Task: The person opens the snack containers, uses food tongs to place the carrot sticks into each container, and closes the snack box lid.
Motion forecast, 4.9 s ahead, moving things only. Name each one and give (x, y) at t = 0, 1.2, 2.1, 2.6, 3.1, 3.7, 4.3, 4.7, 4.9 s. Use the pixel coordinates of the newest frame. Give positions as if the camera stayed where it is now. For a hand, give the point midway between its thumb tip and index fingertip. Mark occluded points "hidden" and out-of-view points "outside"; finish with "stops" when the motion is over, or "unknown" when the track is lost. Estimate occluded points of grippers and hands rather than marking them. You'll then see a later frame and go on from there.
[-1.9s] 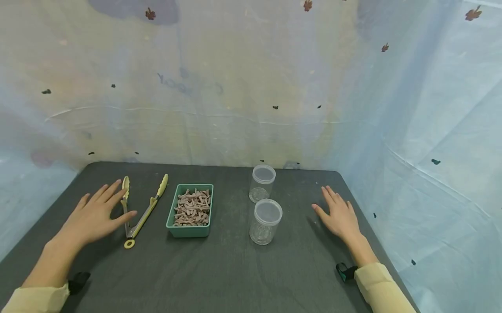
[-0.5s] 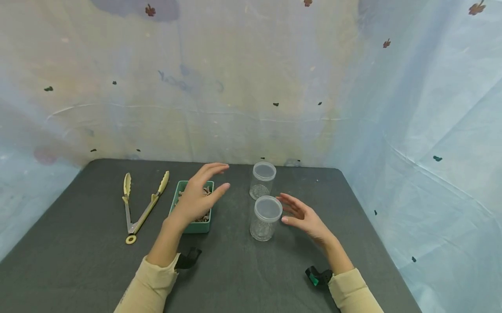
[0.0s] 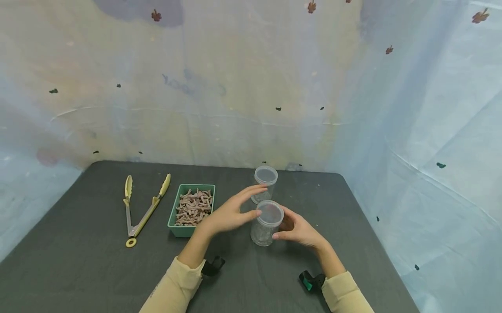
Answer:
left hand: (261, 201) (266, 213) (266, 214) (264, 212) (264, 215) (268, 214) stops

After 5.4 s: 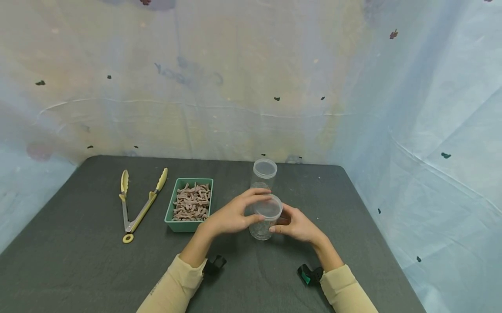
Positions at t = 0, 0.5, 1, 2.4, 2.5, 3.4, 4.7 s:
clear round plastic lid: (268, 207) (268, 207) (268, 207) (268, 207) (268, 207) (268, 202) (236, 234)
left hand: (266, 209) (267, 210) (268, 206) (270, 209) (270, 207) (267, 205) (233, 238)

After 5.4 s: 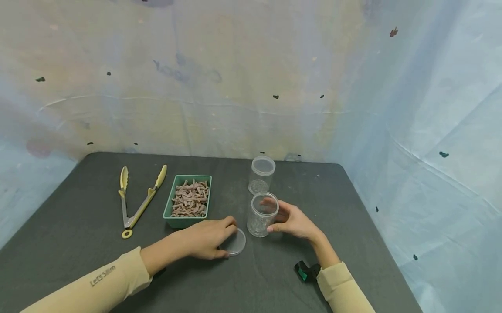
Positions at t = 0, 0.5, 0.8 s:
left hand: (230, 245) (239, 203) (249, 170)
right hand: (262, 216) (273, 203) (282, 181)

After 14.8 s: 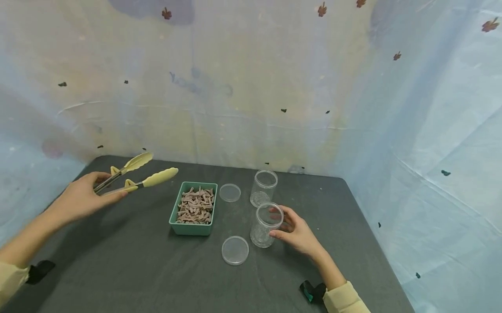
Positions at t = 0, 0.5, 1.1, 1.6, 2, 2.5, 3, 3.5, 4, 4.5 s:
yellow-tipped metal tongs: (120, 180) (136, 191) (161, 194) (164, 198) (167, 198) (164, 193) (161, 193) (161, 188) (161, 181) (173, 172)
bunch of brownish carrot sticks: hidden hidden hidden hidden hidden (195, 197) (194, 196) (194, 190) (195, 185) (210, 177)
left hand: (113, 185) (129, 194) (156, 197) (158, 201) (162, 200) (158, 196) (153, 196) (152, 191) (151, 184) (164, 175)

